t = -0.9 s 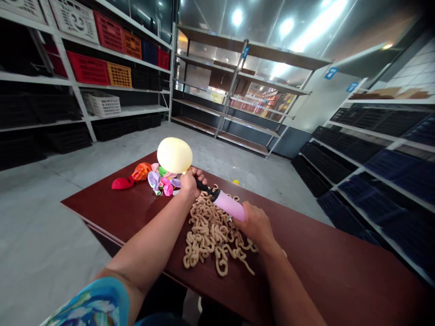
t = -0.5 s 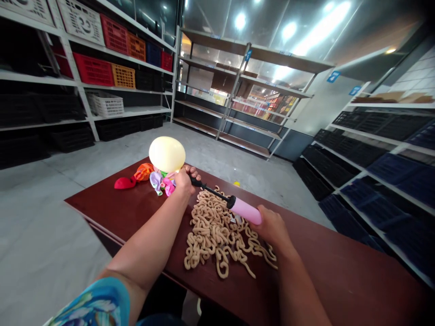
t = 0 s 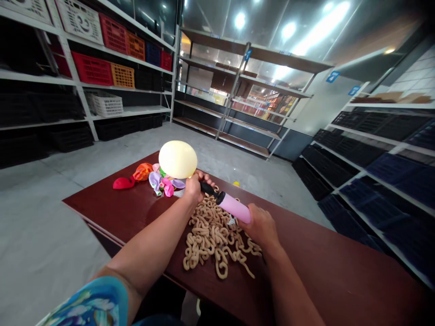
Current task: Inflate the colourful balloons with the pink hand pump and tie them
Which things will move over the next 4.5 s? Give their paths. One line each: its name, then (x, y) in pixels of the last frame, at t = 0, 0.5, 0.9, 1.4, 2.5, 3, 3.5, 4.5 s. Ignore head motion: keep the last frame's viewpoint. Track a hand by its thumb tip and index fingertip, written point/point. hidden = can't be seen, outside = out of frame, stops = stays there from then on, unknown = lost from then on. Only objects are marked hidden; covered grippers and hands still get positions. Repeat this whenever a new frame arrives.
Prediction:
pale yellow balloon: (178, 159) (166, 154) (180, 157) (163, 154) (165, 156) (167, 151) (164, 155) (168, 154)
pink hand pump: (228, 204) (235, 206) (226, 204) (237, 208) (234, 207) (227, 204) (234, 206) (228, 206)
left hand: (204, 177)/(200, 177) (192, 171)/(188, 171) (204, 178)/(202, 177) (191, 170)/(187, 170) (196, 173)/(192, 174) (198, 172)/(193, 174) (197, 173)/(193, 174) (201, 175)/(197, 177)
right hand: (241, 217)/(247, 214) (250, 222)/(255, 218) (238, 220)/(243, 215) (253, 223)/(256, 218) (248, 221)/(252, 218) (240, 220)/(244, 214) (249, 222)/(253, 217) (240, 220)/(245, 215)

